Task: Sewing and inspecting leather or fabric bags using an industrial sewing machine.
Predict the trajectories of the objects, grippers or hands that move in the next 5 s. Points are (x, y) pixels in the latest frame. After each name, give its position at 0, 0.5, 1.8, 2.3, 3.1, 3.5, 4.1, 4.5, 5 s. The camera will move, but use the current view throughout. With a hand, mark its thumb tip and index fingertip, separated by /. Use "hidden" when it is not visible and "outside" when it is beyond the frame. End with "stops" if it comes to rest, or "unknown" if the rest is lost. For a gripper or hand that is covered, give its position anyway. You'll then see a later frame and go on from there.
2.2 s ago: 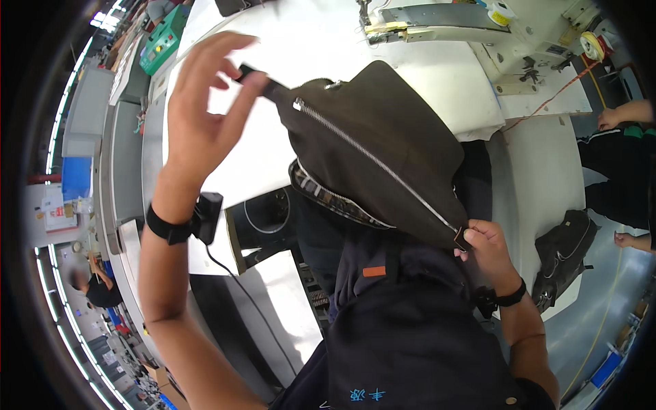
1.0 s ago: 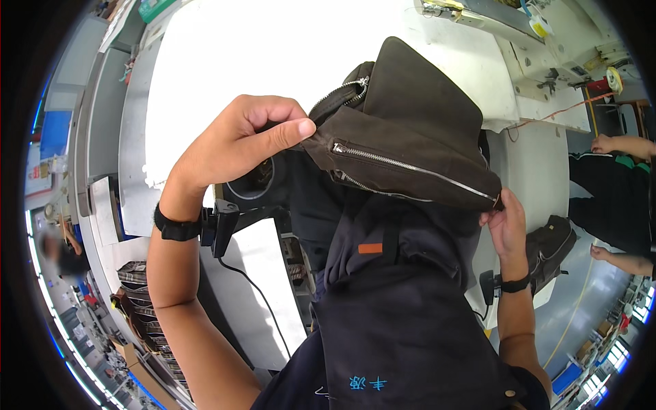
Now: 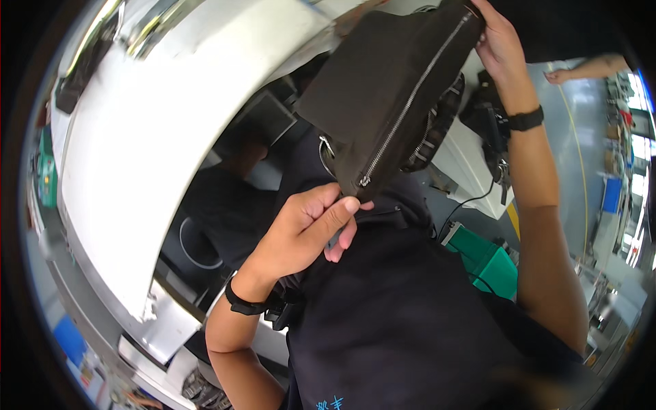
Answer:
dark zippered bag with plaid lining: (390, 97) (424, 90) (447, 85) (447, 90) (454, 85) (459, 84) stops
left hand: (353, 200)/(367, 213) (409, 166)/(413, 183) (416, 123)/(429, 136) (423, 134)/(429, 136) (421, 135)/(423, 141) (420, 134)/(423, 141) (418, 134)/(421, 140) (419, 133)/(421, 139) (414, 136)/(416, 140)
right hand: outside/(458, 1) (494, 3)/(482, 11) (427, 152)/(423, 148) (424, 145)/(420, 147) (424, 149)/(411, 150) (421, 148)/(409, 150) stops

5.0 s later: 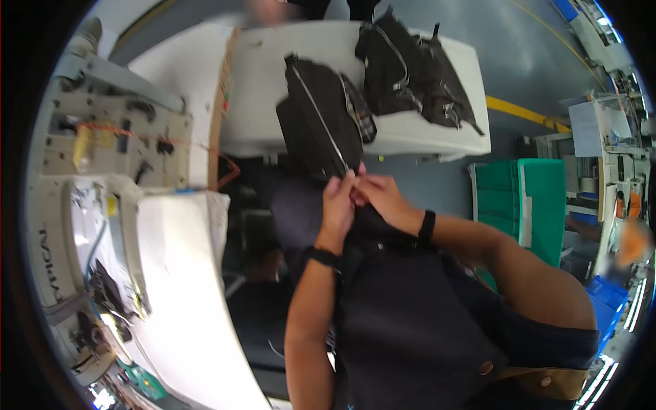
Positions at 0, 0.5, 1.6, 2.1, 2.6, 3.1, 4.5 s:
dark zippered bag with plaid lining: (323, 115) (323, 120) (302, 34) stops
right hand: (358, 180)/(352, 191) (354, 180)/(349, 190) (348, 183)/(347, 191) (348, 183)/(345, 190) (348, 183)/(347, 191) (347, 183)/(346, 191) (301, 220)/(311, 219)

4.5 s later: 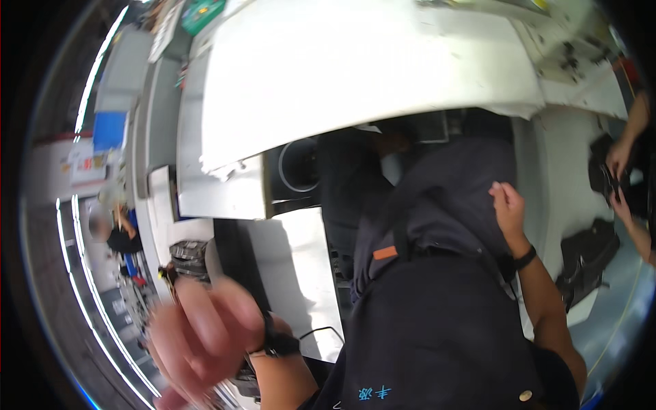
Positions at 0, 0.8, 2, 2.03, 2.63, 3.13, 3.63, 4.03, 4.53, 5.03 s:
left hand: outside/(183, 400) (248, 93)/(230, 87) (254, 101)/(230, 97) (254, 101)/(230, 97) (255, 103)/(232, 96) (255, 103)/(234, 92) (254, 103)/(234, 94) (252, 102)/(232, 94) (245, 106)/(238, 95) (248, 105)/(233, 97)
right hand: (496, 186)/(493, 194) (496, 199)/(494, 207) (588, 211)/(577, 211) (594, 212)/(583, 211) (567, 212)/(566, 218) (591, 214)/(583, 215) (591, 179)/(575, 189) (570, 176)/(558, 186) (567, 180)/(561, 191) (567, 180)/(563, 193)

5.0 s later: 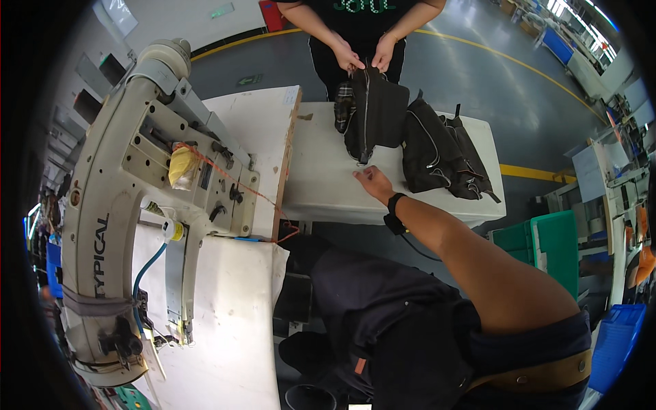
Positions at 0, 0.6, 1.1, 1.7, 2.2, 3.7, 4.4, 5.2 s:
right hand: (354, 174)/(367, 174) (355, 174)/(368, 173) (355, 175)/(368, 173) (355, 175)/(367, 173) (355, 175)/(367, 174) (365, 152)/(369, 139) (405, 76)/(408, 80) (436, 94)/(445, 81)

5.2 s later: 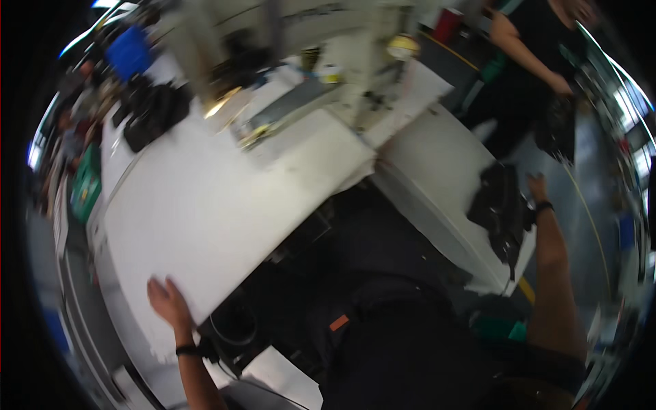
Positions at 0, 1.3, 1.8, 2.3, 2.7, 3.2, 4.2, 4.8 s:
dark zippered bag with small label: (492, 197) (338, 227) (196, 240) (203, 235) (203, 234) (199, 226) (186, 271) (210, 263)
left hand: (166, 282)/(152, 280) (168, 279)/(153, 277) (158, 285)/(158, 278) (212, 294)/(189, 272) (218, 284)/(203, 260) (200, 274)/(196, 266) (228, 282)/(188, 261) (221, 289)/(201, 265)
right hand: (527, 172)/(538, 170) (426, 228)/(434, 215) (256, 266)/(229, 253) (257, 226)/(237, 198) (280, 231)/(255, 206) (251, 227)/(225, 230) (236, 281)/(220, 266) (256, 244)/(258, 253)

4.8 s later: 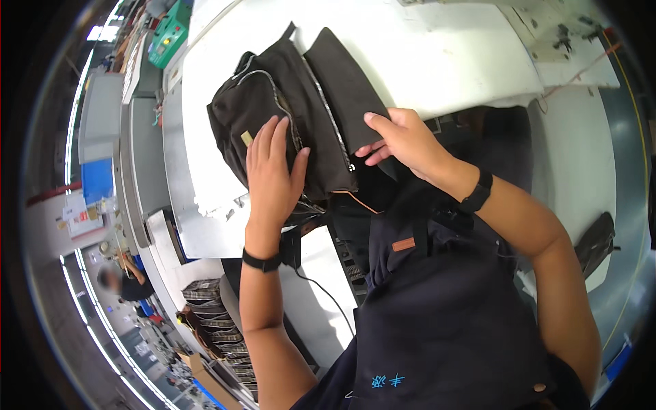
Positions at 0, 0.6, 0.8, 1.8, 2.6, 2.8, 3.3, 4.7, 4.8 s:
dark zippered bag with small label: (297, 123) (272, 159) (266, 207) (435, 209) (422, 186) (408, 184) (373, 186) (397, 197) (399, 198)
left hand: (300, 157)/(284, 123) (238, 227)/(224, 215) (170, 298)/(166, 265) (304, 185)/(317, 179) (340, 198)/(345, 185) (342, 200)/(346, 187) (333, 202)/(336, 192) (321, 199)/(340, 188) (320, 197)/(341, 187)
right hand: (366, 120)/(364, 130) (356, 236)/(365, 235) (398, 258)/(374, 215) (476, 269)/(468, 249) (437, 223)/(426, 196) (406, 200)/(395, 185) (385, 186)/(378, 167) (386, 194)/(380, 202) (384, 184)/(376, 202)

